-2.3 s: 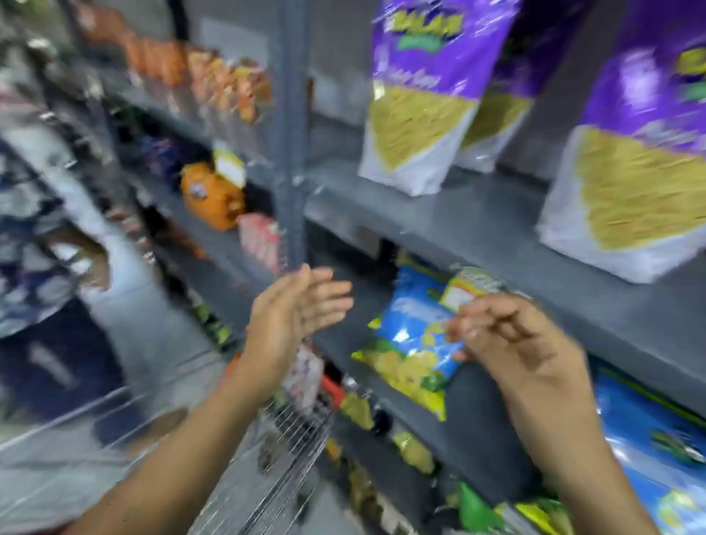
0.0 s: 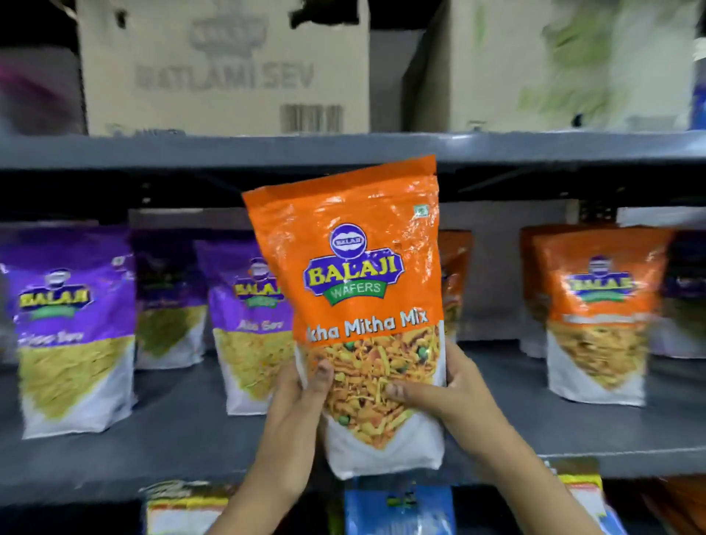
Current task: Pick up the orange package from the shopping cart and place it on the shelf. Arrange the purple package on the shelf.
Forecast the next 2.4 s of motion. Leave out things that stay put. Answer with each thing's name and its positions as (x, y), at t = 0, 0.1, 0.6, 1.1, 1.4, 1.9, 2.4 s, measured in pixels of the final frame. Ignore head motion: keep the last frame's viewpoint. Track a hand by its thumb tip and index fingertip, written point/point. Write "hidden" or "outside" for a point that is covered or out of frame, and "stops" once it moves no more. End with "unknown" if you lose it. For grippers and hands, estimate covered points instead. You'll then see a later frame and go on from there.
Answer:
purple Balaji Aloo Sev pouch: (254, 325) (254, 325) (254, 325) (254, 325) (254, 325) (269, 324) (300, 323)
orange Balaji Tikha Mitha Mix pouch: (362, 320) (391, 309) (410, 319) (447, 319) stops
left hand: (327, 363)/(331, 346) (368, 338)/(363, 324) (388, 357)/(387, 343) (428, 367)/(415, 345) (348, 361)/(340, 336) (216, 348)/(249, 344) (220, 360)/(252, 365)
right hand: (388, 397)/(392, 342) (414, 370)/(417, 327) (430, 368)/(437, 339) (498, 336)/(480, 341) (516, 338)/(508, 342) (296, 360)/(290, 354) (338, 360)/(339, 361)

